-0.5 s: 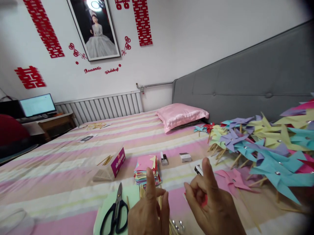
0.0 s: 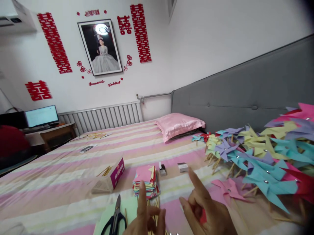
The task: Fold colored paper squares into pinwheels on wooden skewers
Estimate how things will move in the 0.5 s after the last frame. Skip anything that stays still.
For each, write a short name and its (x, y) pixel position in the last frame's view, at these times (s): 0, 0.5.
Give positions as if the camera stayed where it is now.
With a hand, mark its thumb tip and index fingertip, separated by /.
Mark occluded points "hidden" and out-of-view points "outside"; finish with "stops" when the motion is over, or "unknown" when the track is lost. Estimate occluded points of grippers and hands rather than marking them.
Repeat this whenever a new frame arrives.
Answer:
right hand: (186, 201)/(190, 173) outside

